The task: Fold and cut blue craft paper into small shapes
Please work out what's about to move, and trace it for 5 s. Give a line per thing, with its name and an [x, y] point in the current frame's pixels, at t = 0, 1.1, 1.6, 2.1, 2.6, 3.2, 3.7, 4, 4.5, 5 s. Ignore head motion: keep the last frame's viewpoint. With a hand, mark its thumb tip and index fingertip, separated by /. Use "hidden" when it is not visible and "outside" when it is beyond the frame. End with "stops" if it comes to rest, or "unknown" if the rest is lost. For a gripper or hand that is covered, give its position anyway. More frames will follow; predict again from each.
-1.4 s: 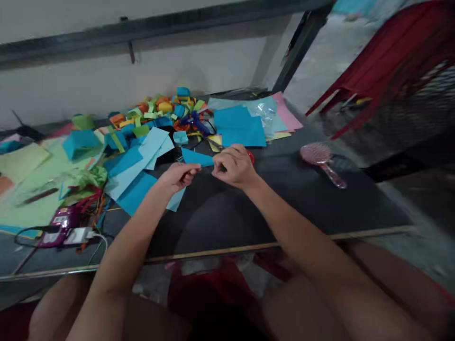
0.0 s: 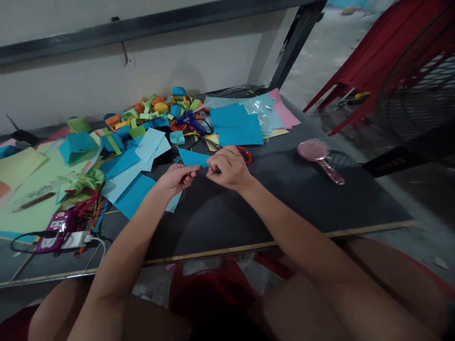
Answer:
blue craft paper sheet: [192, 158] [192, 160] [193, 161] [193, 157] [187, 146] [207, 155] [196, 155] [193, 156] [193, 159] [202, 159]
left hand: [199, 167]/[194, 174] [200, 170]/[197, 175] [201, 169]/[198, 175] [195, 165]/[191, 171] [190, 159]/[187, 172] [193, 164]/[193, 158] [196, 165]/[191, 171] [199, 167]/[193, 178] [199, 170]/[193, 179] [199, 173]/[201, 170]
right hand: [213, 164]/[216, 171] [211, 166]/[212, 174] [214, 166]/[213, 173] [228, 155]/[230, 159] [217, 158]/[215, 156] [209, 161]/[207, 158] [207, 162]/[207, 153] [208, 165]/[205, 162] [210, 166]/[208, 167] [207, 162]/[209, 168]

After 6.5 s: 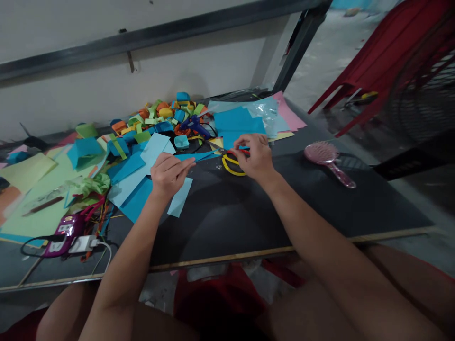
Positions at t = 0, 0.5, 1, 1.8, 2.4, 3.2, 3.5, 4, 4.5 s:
blue craft paper sheet: [203, 155] [204, 164] [216, 157] [193, 169] [195, 161] [205, 163] [203, 154] [204, 154] [208, 155]
left hand: [193, 166]/[194, 160] [201, 171]/[201, 166] [210, 177]/[205, 150] [186, 156]/[183, 167] [184, 153]/[186, 155] [195, 166]/[191, 144] [182, 155]/[183, 147] [183, 155]/[183, 152] [181, 155]/[182, 156]
right hand: [233, 149]/[235, 147] [213, 165]/[208, 162] [211, 162]/[229, 165] [205, 177]/[201, 167] [210, 172]/[201, 171] [216, 157]/[213, 151] [231, 143]/[230, 142] [233, 141]/[236, 149] [235, 140]/[236, 145]

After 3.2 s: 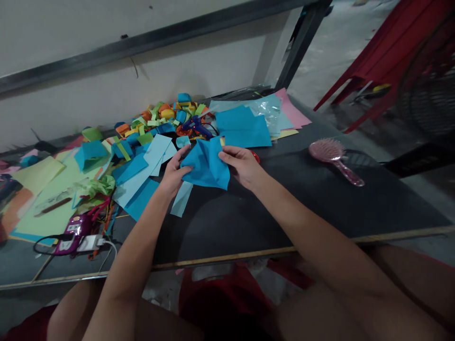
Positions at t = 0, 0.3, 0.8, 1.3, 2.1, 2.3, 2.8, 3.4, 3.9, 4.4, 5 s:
blue craft paper sheet: [207, 163] [205, 154] [206, 154] [209, 156] [215, 159] [214, 159] [213, 160] [212, 175] [222, 198] [213, 175] [211, 179]
left hand: [196, 166]/[192, 145] [184, 156]/[185, 148] [184, 156]/[185, 153] [182, 156]/[183, 157] [185, 164]/[186, 166] [186, 164]/[186, 165] [190, 163]/[191, 159] [192, 164]/[192, 164] [205, 179]/[210, 177] [204, 163]/[198, 171] [203, 164]/[195, 174]
right hand: [217, 157]/[214, 151] [232, 143]/[231, 142] [234, 141]/[237, 148] [237, 140]/[238, 145] [242, 139]/[247, 147] [242, 138]/[246, 146] [231, 143]/[231, 146] [222, 170]/[215, 166] [211, 189]/[210, 190] [204, 172]/[208, 169] [209, 163]/[213, 170]

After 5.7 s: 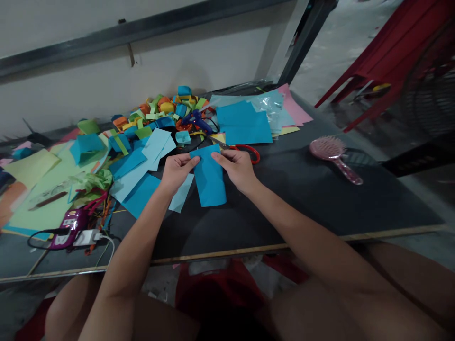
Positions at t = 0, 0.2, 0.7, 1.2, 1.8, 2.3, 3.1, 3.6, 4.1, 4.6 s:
blue craft paper sheet: [209, 176] [209, 178] [206, 179] [199, 168] [191, 166] [191, 159] [193, 143] [193, 140] [190, 142] [198, 156]
left hand: [202, 158]/[191, 170] [202, 158]/[191, 170] [201, 157]/[187, 170] [188, 149]/[184, 159] [179, 146]/[176, 158] [141, 145]/[149, 130] [181, 145]/[172, 157] [176, 146]/[174, 158] [171, 143]/[172, 155] [185, 152]/[180, 152]
right hand: [212, 154]/[222, 167] [213, 154]/[221, 168] [210, 158]/[212, 166] [203, 170]/[223, 177] [201, 186]/[209, 189] [214, 164]/[220, 174] [212, 154]/[209, 174] [209, 156]/[205, 166] [219, 151]/[211, 151] [215, 156]/[233, 166]

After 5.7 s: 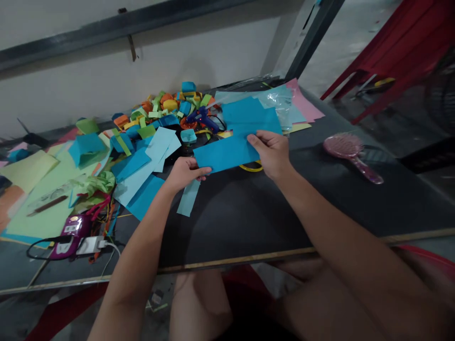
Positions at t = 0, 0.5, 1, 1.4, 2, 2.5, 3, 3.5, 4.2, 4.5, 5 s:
blue craft paper sheet: [226, 152] [210, 134] [222, 135] [222, 143] [221, 144] [207, 156] [203, 150] [203, 147] [199, 153] [198, 165] [200, 162]
left hand: [213, 170]/[192, 176] [208, 166]/[200, 172] [221, 166]/[206, 163] [217, 168]/[205, 167] [210, 164]/[203, 174] [186, 155]/[187, 157] [204, 157]/[202, 167] [202, 154]/[203, 163] [183, 147]/[181, 156] [189, 150]/[187, 160] [177, 155]/[187, 162]
right hand: [248, 136]/[251, 143] [254, 135]/[246, 128] [219, 155]/[225, 169] [251, 132]/[250, 139] [249, 135]/[251, 141] [226, 152]/[223, 152] [223, 152]/[221, 152] [227, 148]/[228, 157] [231, 152]/[226, 156] [204, 160]/[210, 168] [210, 165]/[222, 179]

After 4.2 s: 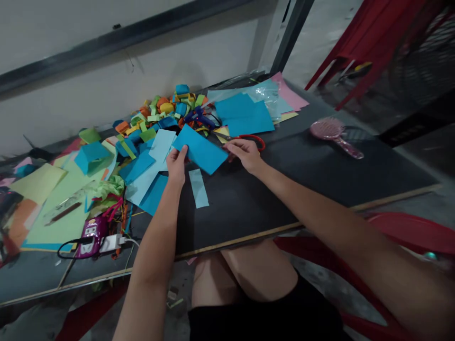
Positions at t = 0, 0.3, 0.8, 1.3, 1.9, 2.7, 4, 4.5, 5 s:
blue craft paper sheet: [200, 150] [202, 160] [204, 157] [208, 160] [208, 162] [208, 162] [207, 177] [210, 173] [207, 178]
left hand: [186, 145]/[184, 155] [192, 147]/[191, 157] [183, 152]/[191, 158] [197, 151]/[197, 166] [204, 149]/[202, 161] [206, 149]/[196, 166] [208, 156]/[205, 159] [205, 150]/[195, 167] [204, 154]/[190, 169]
right hand: [230, 145]/[225, 149] [207, 155]/[213, 162] [213, 158]/[225, 169] [217, 149]/[219, 157] [217, 148]/[220, 158] [217, 148]/[221, 159] [213, 151]/[214, 158] [216, 147]/[213, 153] [209, 151]/[214, 160]

